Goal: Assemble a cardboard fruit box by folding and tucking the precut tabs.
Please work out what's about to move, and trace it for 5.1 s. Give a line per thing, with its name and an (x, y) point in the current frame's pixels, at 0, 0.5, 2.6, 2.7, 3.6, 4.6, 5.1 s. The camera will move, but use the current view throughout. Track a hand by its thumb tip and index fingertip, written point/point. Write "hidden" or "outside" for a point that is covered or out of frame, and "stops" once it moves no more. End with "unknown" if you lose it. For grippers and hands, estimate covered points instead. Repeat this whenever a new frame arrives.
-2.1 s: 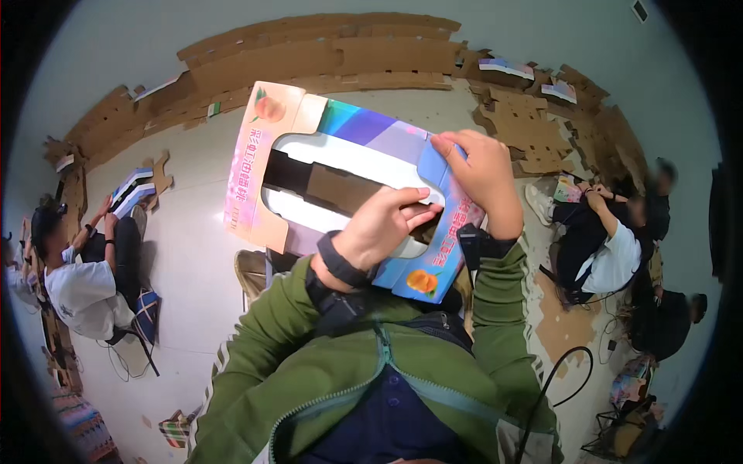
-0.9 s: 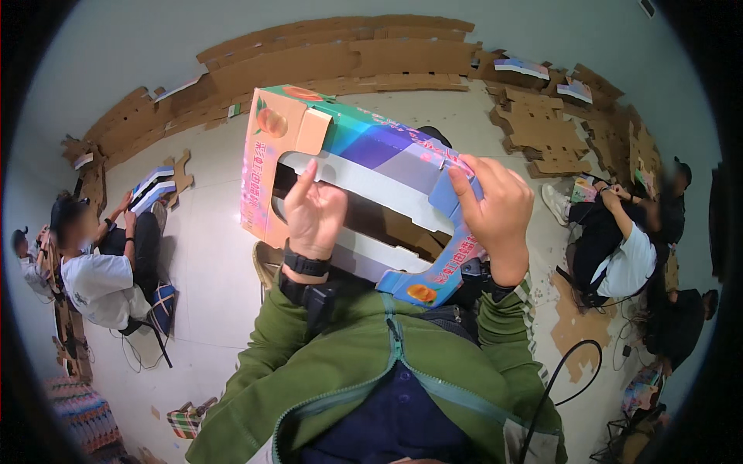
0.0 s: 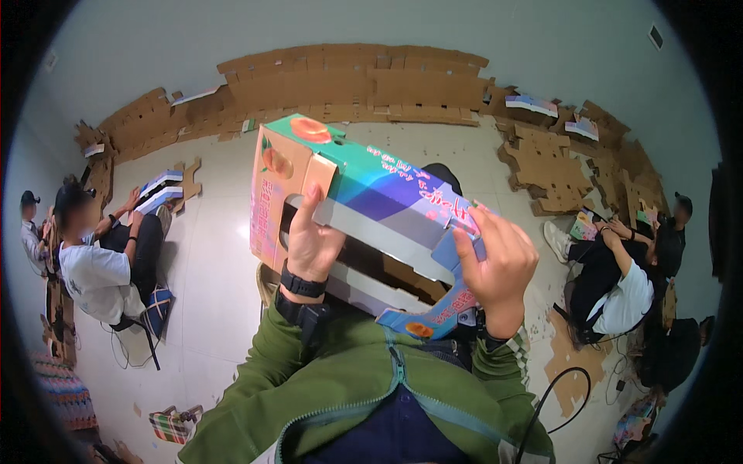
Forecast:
colorful peach-print cardboard box: (366, 226) (367, 225) (380, 230) (380, 229) (395, 236) (388, 235) (391, 241)
left hand: (310, 188)/(327, 167) (317, 191)/(320, 169) (281, 274)/(294, 265) (280, 274)/(291, 266) (332, 291)/(332, 255) (324, 295)/(327, 244) (349, 303)/(341, 248)
right hand: (459, 230)/(478, 213) (456, 229)/(477, 210) (438, 257)/(467, 232) (437, 255)/(467, 230) (420, 316)/(414, 257) (421, 313)/(415, 258) (433, 312)/(424, 262)

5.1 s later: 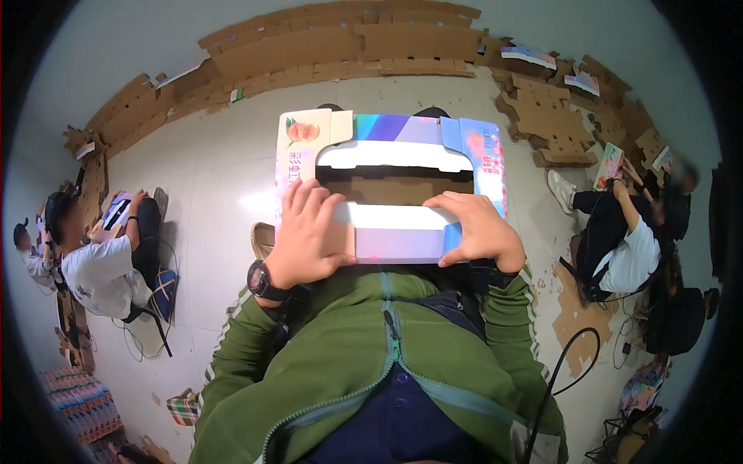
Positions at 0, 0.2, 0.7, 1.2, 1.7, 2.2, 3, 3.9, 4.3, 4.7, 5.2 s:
colorful peach-print cardboard box: (392, 186) (392, 190) (391, 178) (391, 178) (392, 176) (391, 175) (390, 178) (388, 180) (385, 186) (382, 195) (356, 191)
left hand: (351, 256)/(339, 197) (350, 262)/(343, 202) (334, 150)/(363, 151) (329, 134)/(343, 126) (346, 115)/(349, 112) (348, 115)/(354, 115) (342, 132)/(358, 130) (381, 236)/(358, 190) (379, 239)/(358, 196) (354, 278)/(348, 223) (331, 284)/(323, 238)
right hand: (442, 261)/(429, 207) (444, 264)/(431, 212) (428, 263)/(424, 204) (426, 265)/(420, 204) (422, 264)/(418, 201) (423, 264)/(419, 202) (426, 264)/(422, 204) (444, 177)/(451, 122) (455, 180)/(450, 132) (447, 196)/(452, 141) (415, 268)/(400, 218)

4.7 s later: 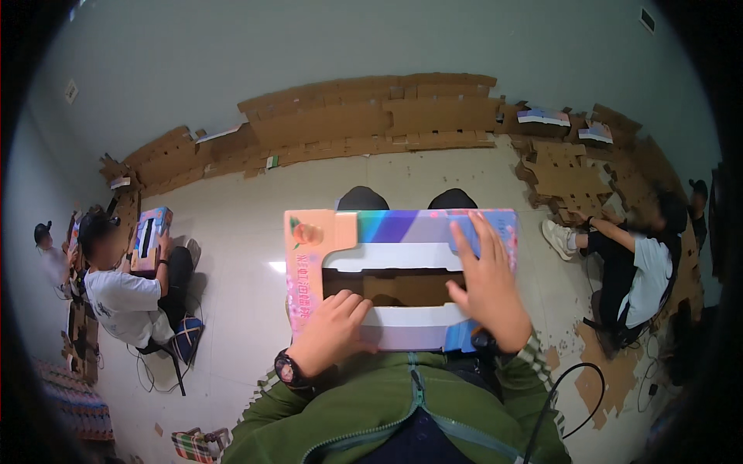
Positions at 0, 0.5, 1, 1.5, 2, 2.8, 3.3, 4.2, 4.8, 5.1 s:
colorful peach-print cardboard box: (401, 281) (379, 277) (402, 288) (397, 284) (492, 208) (516, 221) (509, 232) (617, 218) stops
colorful peach-print cardboard box: (150, 239) (150, 239) (150, 239) (150, 239) (150, 239) (150, 239) (351, 163) (329, 138) (396, 270) (406, 306)
left hand: (372, 351)/(370, 304) (351, 354)/(347, 315) (349, 349)/(371, 327) (344, 344)/(369, 326) (369, 262)/(375, 246) (317, 238)/(310, 235) (331, 229)/(327, 202) (311, 207)/(304, 174) (365, 339)/(369, 322) (368, 326)/(377, 307)
right hand: (457, 282)/(460, 235) (427, 344)/(415, 301) (433, 364)/(432, 340) (440, 358)/(432, 339) (511, 292)/(509, 256) (510, 242)/(517, 231) (511, 267)/(515, 269) (505, 220)/(504, 210) (447, 332)/(445, 311) (445, 324)/(441, 318)

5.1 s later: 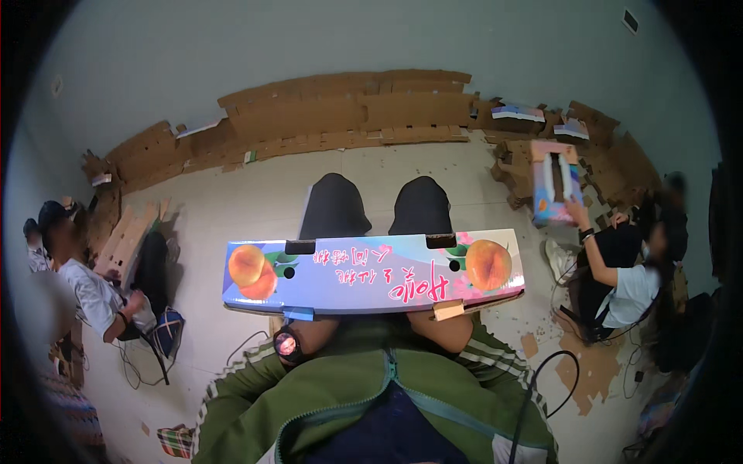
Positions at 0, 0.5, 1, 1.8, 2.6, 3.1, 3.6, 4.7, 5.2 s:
colorful peach-print cardboard box: (374, 276) (374, 277) (371, 264) (378, 235) (376, 236) (372, 240) (372, 246) (376, 246) (377, 240)
left hand: (342, 303)/(349, 285) (342, 301)/(351, 289) (326, 321)/(335, 309) (310, 246)/(328, 226) (299, 235)/(331, 207) (296, 238)/(342, 235) (302, 238)/(338, 235) (313, 257)/(322, 237) (308, 262)/(315, 230)
right hand: (414, 299)/(409, 292) (414, 306)/(408, 295) (410, 314)/(407, 307) (417, 312)/(417, 293) (418, 304)/(400, 289) (420, 308)/(418, 304) stops

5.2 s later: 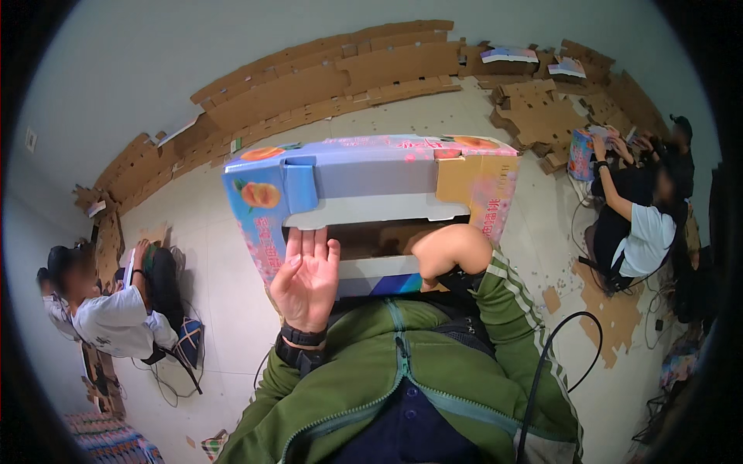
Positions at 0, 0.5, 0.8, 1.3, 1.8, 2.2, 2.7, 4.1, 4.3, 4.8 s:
colorful peach-print cardboard box: (371, 218) (372, 211) (373, 209) (371, 215) (370, 215) (376, 212) (380, 216) (389, 239) (388, 236) (384, 228)
left hand: (294, 259)/(298, 219) (289, 243)/(296, 214) (278, 240)/(289, 206) (274, 239)/(286, 201) (275, 238)/(294, 201) (421, 261)/(427, 213) (428, 245)/(434, 219) (426, 295)/(433, 259) (430, 297)/(439, 256) (415, 286)/(438, 234)
right hand: (435, 285)/(434, 278) (430, 274)/(427, 268) (430, 272)/(422, 267) (431, 275)/(412, 264) (430, 274)/(413, 265) (422, 280)/(415, 275) (423, 285)/(423, 285) (425, 283)/(427, 260) (423, 280)/(422, 255) (418, 280)/(413, 259)

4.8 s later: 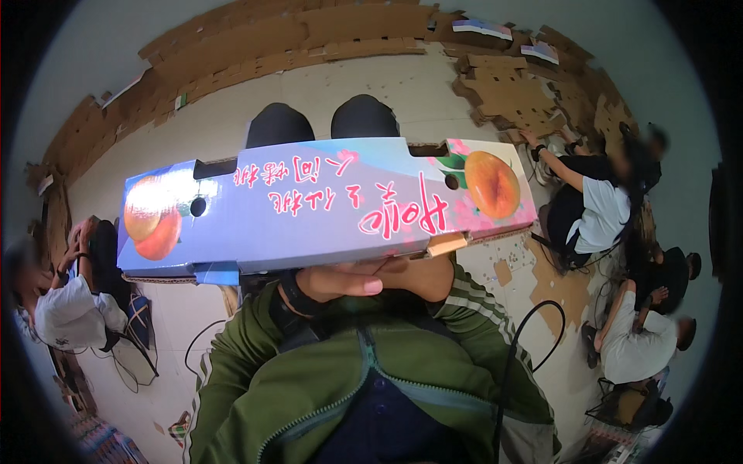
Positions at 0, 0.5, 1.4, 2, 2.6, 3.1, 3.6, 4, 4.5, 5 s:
colorful peach-print cardboard box: (327, 211) (315, 182) (316, 185) (314, 183) (316, 189) (309, 182) (301, 186) (301, 187) (302, 188) (305, 181)
left hand: (364, 289)/(394, 225) (354, 204)/(365, 165) (300, 275)/(281, 257) (284, 288)/(274, 256) (280, 282)/(282, 240) (256, 269)/(276, 243) (259, 264)/(263, 234) (260, 257)/(246, 211) (256, 255)/(226, 211) (219, 245)/(207, 219)
right hand: (367, 271)/(361, 246) (370, 271)/(370, 249) (373, 268)/(370, 238) (374, 265)/(371, 236) (376, 273)/(392, 240) (366, 260)/(353, 233) (370, 264)/(359, 205) (369, 258)/(363, 216) (372, 251)/(384, 206) (408, 218)/(435, 180)

